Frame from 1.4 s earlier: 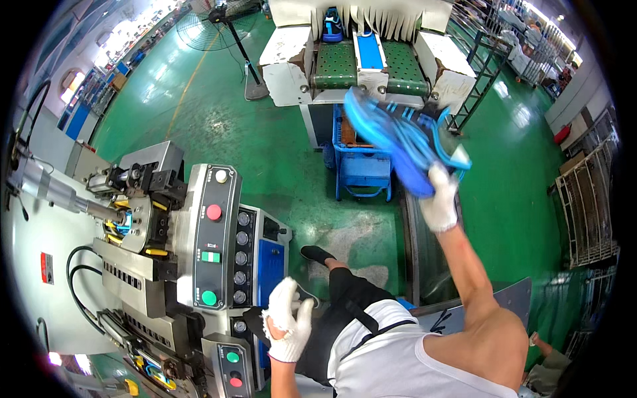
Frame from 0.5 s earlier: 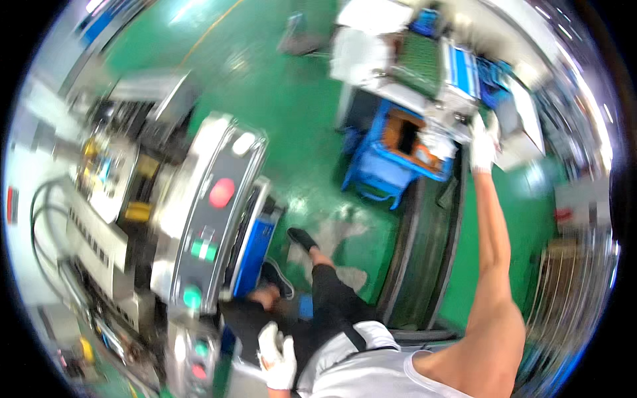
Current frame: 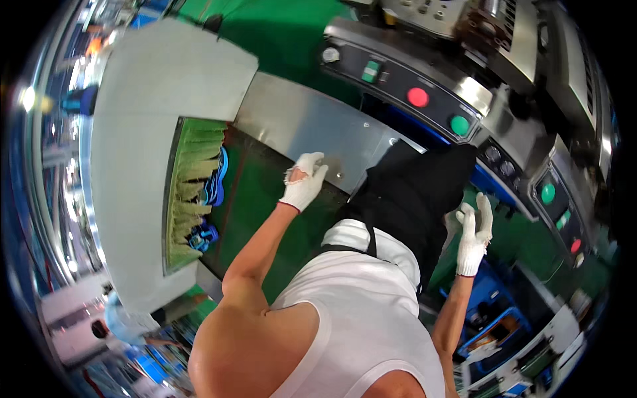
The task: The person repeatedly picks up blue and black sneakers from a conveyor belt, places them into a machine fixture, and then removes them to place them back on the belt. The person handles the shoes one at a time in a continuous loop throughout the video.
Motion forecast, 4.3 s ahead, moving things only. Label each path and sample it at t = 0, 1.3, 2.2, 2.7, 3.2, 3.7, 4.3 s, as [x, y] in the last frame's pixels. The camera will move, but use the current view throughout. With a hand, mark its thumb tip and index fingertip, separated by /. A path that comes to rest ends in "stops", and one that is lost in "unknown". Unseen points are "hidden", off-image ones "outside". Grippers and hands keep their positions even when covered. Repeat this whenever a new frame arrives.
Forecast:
blue and black sneaker: outside outside outside outside [295, 131] [298, 138] [314, 145]
blue and black sneaker: [214, 179] [313, 165] [470, 206] [488, 154] outside outside outside
left hand: [324, 168]/[320, 157] [302, 193]/[305, 163] outside [330, 6]/outside [292, 156]/[281, 137] [293, 161]/[284, 144] [320, 163]/[307, 137]
right hand: [473, 211]/[484, 197] [383, 163]/[370, 162] [488, 231]/[482, 192] [483, 206]/[494, 182] outside outside unknown

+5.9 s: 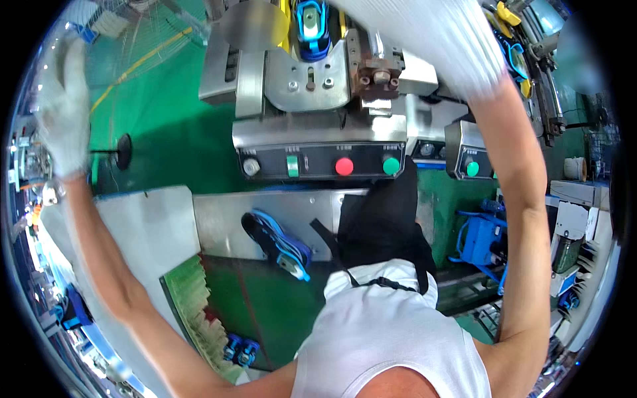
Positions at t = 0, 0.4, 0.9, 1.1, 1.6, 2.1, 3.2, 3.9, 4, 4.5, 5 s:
blue and black sneaker: [277, 244] [277, 244] [297, 252] [347, 252] [490, 280] [574, 254] hidden hidden hidden [585, 246] [585, 246]
blue and black sneaker: hidden hidden hidden hidden hidden hidden [253, 362] [260, 346] [261, 334] [269, 289] [460, 227]
left hand: [104, 106]/[96, 82] [281, 268]/[261, 244] [281, 243]/[279, 242] [335, 242]/[333, 240] [485, 270]/[514, 255] [428, 266]/[442, 249] [258, 339]/[254, 346] [248, 355]/[249, 357] [254, 343]/[253, 344] [258, 295]/[252, 292] [465, 249]/[481, 233]
right hand: [264, 19]/outside [385, 188]/[387, 149] [363, 273]/[369, 227] [360, 287]/[361, 239] [472, 291]/[478, 272] [571, 245]/[568, 254] [433, 201]/[438, 186] [453, 201]/[460, 187] [448, 203]/[455, 188] [348, 275]/[341, 244] [433, 251]/[444, 228]

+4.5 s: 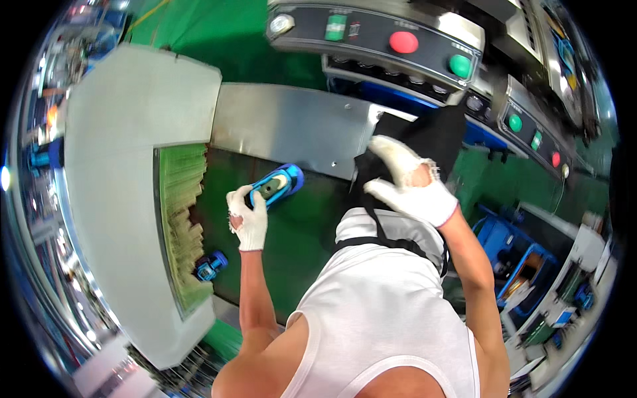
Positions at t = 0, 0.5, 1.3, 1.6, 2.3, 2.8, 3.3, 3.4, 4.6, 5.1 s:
blue and black sneaker: [565, 55] [565, 55] [544, 37] [581, 58] [429, 154] [428, 148] [421, 153] [420, 156] [520, 312] [539, 349]
blue and black sneaker: [274, 186] [511, 145] [495, 210] [523, 210] [560, 51] [555, 51] [571, 43] stops
left hand: [257, 194]/[251, 189] [516, 195]/[534, 181] unknown
right hand: [375, 185]/[377, 144] [476, 192]/[489, 177] [489, 236]/[473, 237] [510, 234]/[506, 233] [563, 44]/[569, 50] [551, 31]/[561, 38] [556, 44]/[569, 50] [540, 71]/[556, 62] [503, 332]/[505, 334] [528, 338]/[529, 347]

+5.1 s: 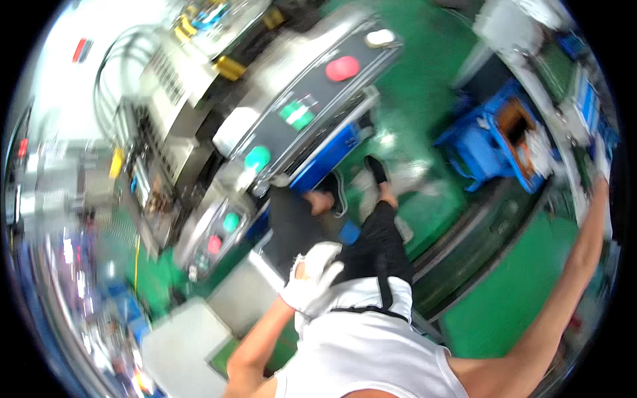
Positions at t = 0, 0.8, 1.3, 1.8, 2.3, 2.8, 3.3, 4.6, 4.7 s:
blue and black sneaker: [127, 187] [127, 187] [127, 187] [127, 187] [127, 187] [159, 175] [132, 200] [244, 302] [244, 301]
blue and black sneaker: hidden [316, 387] [330, 383] [297, 347] [226, 302] [330, 239] [326, 206] [163, 157] [163, 157]
left hand: [337, 268]/[336, 250] [286, 384]/[290, 390] [324, 388]/[325, 394] [297, 351]/[296, 356] [241, 305]/[229, 299] [150, 170]/[134, 177] [119, 213]/[105, 215] [259, 314]/[244, 314] [259, 314]/[244, 314]
right hand: [589, 160]/[599, 159] [414, 170]/[421, 149] [410, 139]/[394, 122] [298, 229]/[283, 207] [256, 308]/[243, 292] [360, 249]/[333, 233] [345, 246]/[344, 225] [151, 162]/[156, 151] [152, 162]/[157, 152]

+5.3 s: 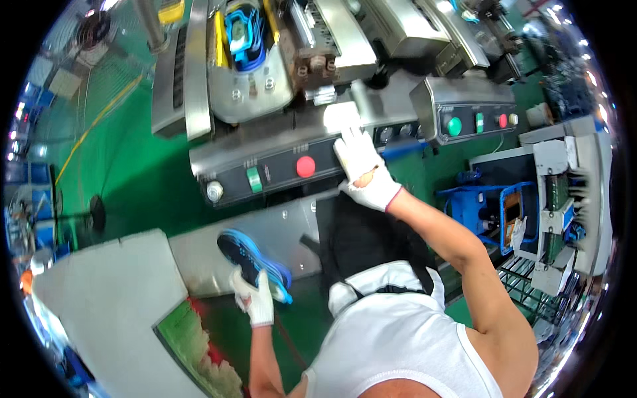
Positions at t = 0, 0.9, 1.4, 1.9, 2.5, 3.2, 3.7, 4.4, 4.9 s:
blue and black sneaker: [255, 264] [495, 234] [566, 202] hidden hidden hidden hidden [573, 186] [573, 186]
blue and black sneaker: hidden hidden hidden hidden hidden [247, 382] [252, 365] [267, 319] [418, 221]
left hand: [263, 273]/[237, 266] [499, 236]/[505, 229] [498, 245]/[514, 226] [392, 232]/[389, 219] [266, 290]/[261, 290] [249, 395]/[243, 396] [253, 395]/outside [262, 328]/[256, 328] [430, 205]/[442, 160]
right hand: [346, 174]/[337, 134] [448, 262]/[474, 231] [563, 201]/[558, 211] [535, 191]/[545, 195] [429, 182]/[436, 165] [287, 303]/[274, 291] [301, 296]/[280, 284] [310, 318]/[286, 297] [416, 239]/[408, 205]

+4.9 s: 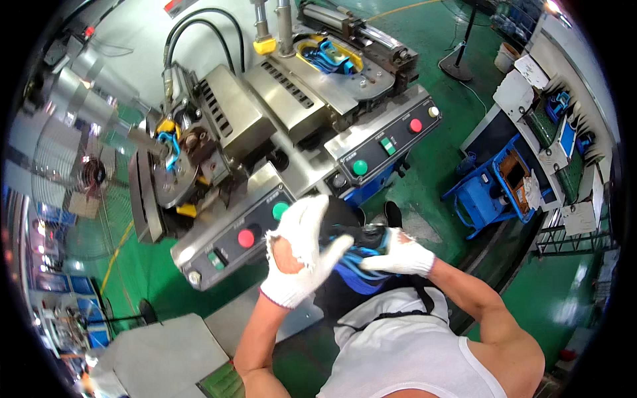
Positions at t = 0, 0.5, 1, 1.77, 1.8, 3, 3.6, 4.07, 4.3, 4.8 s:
blue and black sneaker: [326, 57] [333, 65] [340, 41] [344, 251] [344, 250] [376, 245] [575, 197] hidden hidden hidden
blue and black sneaker: [353, 254] [436, 218] [439, 196] [338, 58] [337, 59] [351, 49] [351, 49] hidden hidden hidden
left hand: [342, 239]/[324, 201] [330, 50]/[316, 42] [315, 21]/[310, 15] [341, 281]/[354, 265] [340, 281]/[353, 264] [371, 242]/[377, 233] [499, 262]/[522, 245] [404, 260]/[403, 245] [357, 272]/[353, 265] [283, 372]/[276, 373]
right hand: [363, 269]/[357, 239] [451, 238]/[447, 228] [455, 221]/[457, 217] [325, 50]/[339, 39] [324, 51]/[337, 41] [391, 259]/[404, 212] [572, 213]/[579, 212] unknown

